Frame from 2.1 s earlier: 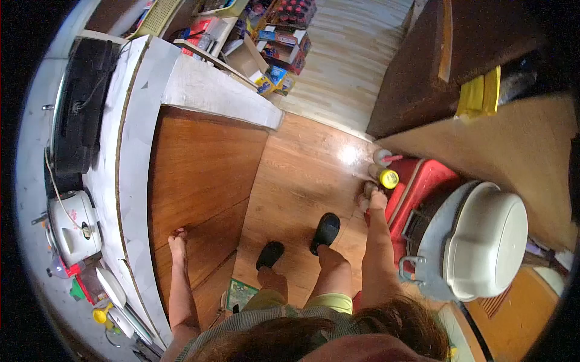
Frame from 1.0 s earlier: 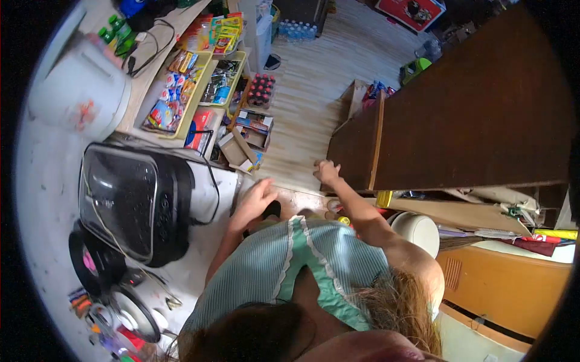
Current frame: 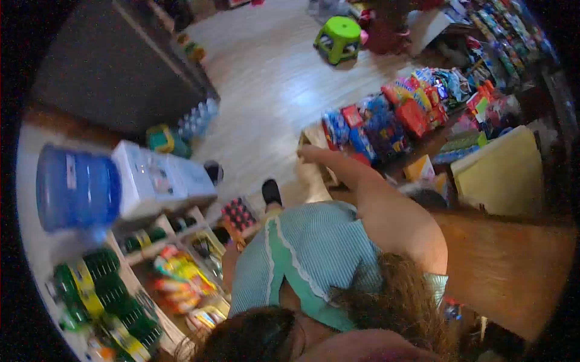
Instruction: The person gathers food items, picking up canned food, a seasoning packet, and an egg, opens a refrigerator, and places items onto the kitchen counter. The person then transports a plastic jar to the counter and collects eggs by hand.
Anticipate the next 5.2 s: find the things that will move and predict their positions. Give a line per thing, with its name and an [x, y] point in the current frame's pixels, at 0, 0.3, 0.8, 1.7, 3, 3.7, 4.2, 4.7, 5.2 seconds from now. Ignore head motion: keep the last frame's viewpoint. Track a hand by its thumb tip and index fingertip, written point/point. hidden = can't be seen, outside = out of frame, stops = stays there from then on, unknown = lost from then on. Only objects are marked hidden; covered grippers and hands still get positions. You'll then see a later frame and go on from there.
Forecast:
left hand: [244, 246]/[235, 238] [206, 140]/[202, 131] [245, 67]/[245, 64] [363, 16]/[368, 17] [467, 33]/[468, 35] [494, 48]/[497, 51] [489, 46]/[490, 49] [496, 46]/[497, 47] [496, 43]/[497, 44]
right hand: [304, 163]/[299, 158] [343, 139]/[343, 135] [335, 82]/[338, 82] [379, 77]/[380, 81] [465, 44]/[465, 45] [481, 51]/[480, 53] [483, 53]/[483, 54] [504, 59]/[504, 60] [503, 55]/[502, 54]

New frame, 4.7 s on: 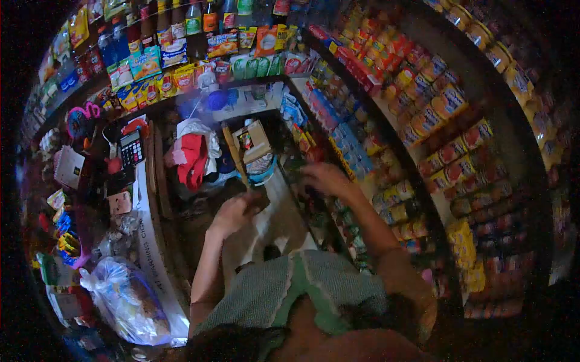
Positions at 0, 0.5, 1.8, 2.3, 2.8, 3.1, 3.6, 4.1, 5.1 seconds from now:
yellow can of corned tuna: hidden hidden hidden hidden hidden hidden [156, 295] [105, 299] [57, 229]
left hand: [256, 214]/[256, 196] [238, 198]/[239, 182] [252, 228]/[246, 215] [257, 226]/[249, 215] [251, 233]/[244, 221] [236, 250]/[225, 235] [185, 315]/[146, 300] [118, 297]/[96, 297] [65, 228]/[49, 229]
right hand: [306, 186]/[300, 174] [285, 174]/[275, 164] [388, 22]/[394, 16] [388, 20]/[392, 13] [385, 32]/[388, 24] [360, 27]/[367, 16] [159, 292]/[139, 275] [109, 293]/[91, 289] [51, 137]/[50, 134]

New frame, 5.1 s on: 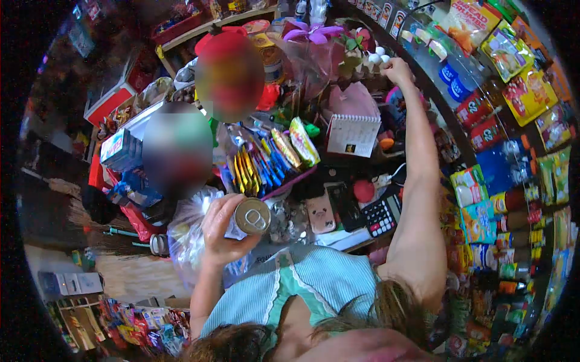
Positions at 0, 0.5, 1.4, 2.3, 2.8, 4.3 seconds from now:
yellow can of corned tuna: [249, 218] [266, 153] [238, 157] [138, 290] [127, 295] [176, 274]
white egg: hidden hidden [406, 32] [145, 255] [138, 265] [192, 275]
left hand: [258, 228]/[242, 198] [269, 163]/[251, 132] [227, 157]/[237, 137] [135, 302]/[136, 272] [124, 305]/[121, 268] [162, 274]/[188, 256]
right hand: [384, 70]/[387, 66] [365, 56]/[372, 52] [412, 27]/[407, 25] [141, 249]/[138, 246] [141, 272]/[135, 254] [196, 288]/[189, 270]

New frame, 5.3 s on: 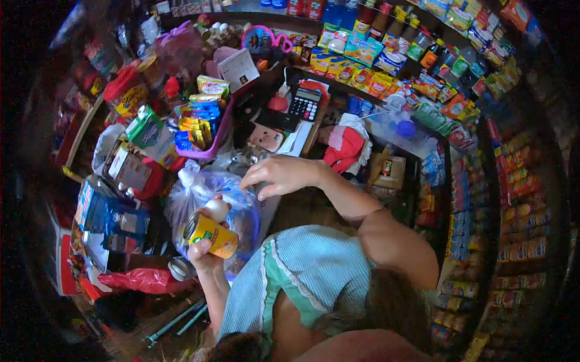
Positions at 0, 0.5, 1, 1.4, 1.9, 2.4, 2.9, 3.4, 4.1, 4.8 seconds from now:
yellow can of corned tuna: [211, 235] [235, 204] [230, 202] [192, 283] [194, 340] outside [158, 336] [197, 282] [322, 174] [343, 155]
white egg: [217, 210] [242, 180] [238, 177] [180, 261] [175, 324] [150, 356] [144, 320] [198, 257] [329, 150] [343, 134]
left hand: [208, 245]/[204, 208] [230, 215]/[229, 182] [232, 209]/[231, 179] [201, 291]/[185, 264] [197, 344]/[176, 328] outside/[149, 356] [162, 342]/[145, 318] [194, 292]/[188, 255] [319, 176]/[312, 147] [351, 154]/[326, 135]
right hand: [261, 199]/[242, 188] [295, 162]/[281, 149] [289, 163]/[275, 150] [216, 191]/[201, 186] [166, 236]/[158, 234] [159, 281]/[148, 281] [183, 275]/[172, 271] [274, 226]/[264, 213] [464, 104]/[462, 100] [428, 92]/[423, 96]

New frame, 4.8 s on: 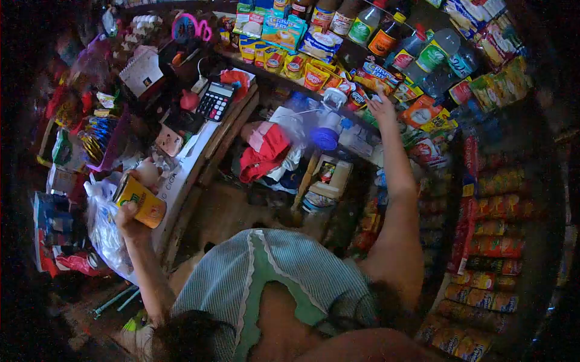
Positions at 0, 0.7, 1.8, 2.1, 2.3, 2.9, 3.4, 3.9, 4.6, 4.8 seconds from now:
yellow can of corned tuna: [140, 201] [150, 194] [149, 199] [151, 203] [150, 206] [144, 223] [119, 299] [118, 350] outside outside
white egg: [147, 174] [160, 167] [155, 174] [158, 179] [156, 181] [148, 199] [110, 281] [105, 340] outside outside
Crispy Fry seasoning packet: [376, 78] [376, 79] [373, 81] [373, 80] [373, 81] [374, 90] [226, 188] [99, 304] [117, 346] outside
left hand: [132, 207]/[136, 174] [143, 194]/[146, 164] [140, 206]/[146, 174] [144, 211]/[149, 179] [146, 213]/[147, 180] [140, 231]/[138, 198] [119, 305]/[108, 276] [121, 354]/[107, 339] outside/[118, 361] outside
right hand: [380, 87]/[376, 93] [382, 91]/[386, 96] [387, 72]/[392, 71] [383, 69]/[390, 72] [383, 70]/[389, 74] [383, 80]/[387, 80] [447, 61]/[454, 54] [91, 296]/[89, 291] [110, 339]/[106, 335] [112, 356]/[110, 353]

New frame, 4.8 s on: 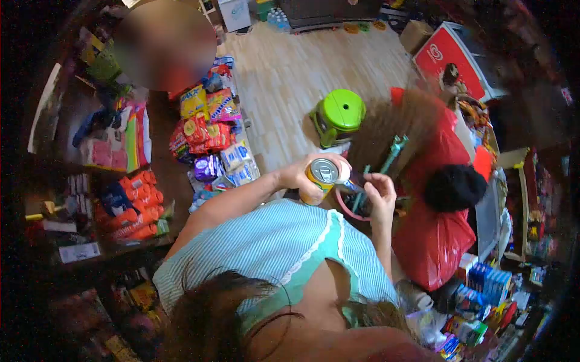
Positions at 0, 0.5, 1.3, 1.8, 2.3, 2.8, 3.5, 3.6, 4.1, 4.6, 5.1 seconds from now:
yellow can of corned tuna: [319, 178] [259, 54] outside outside outside outside outside outside outside outside outside
white egg: [342, 171] [268, 42] outside outside outside outside outside outside outside outside outside
Crispy Fry seasoning packet: [353, 186] [282, 54] outside outside outside outside outside outside outside outside outside
left hand: [319, 198]/[339, 177] [265, 61]/[269, 48] outside outside outside outside outside outside outside outside outside
right hand: [366, 184]/[371, 177] [292, 60]/[292, 55] outside outside outside outside outside outside [320, 11]/[325, 12] [330, 7]/[335, 8] [331, 1]/[336, 1]

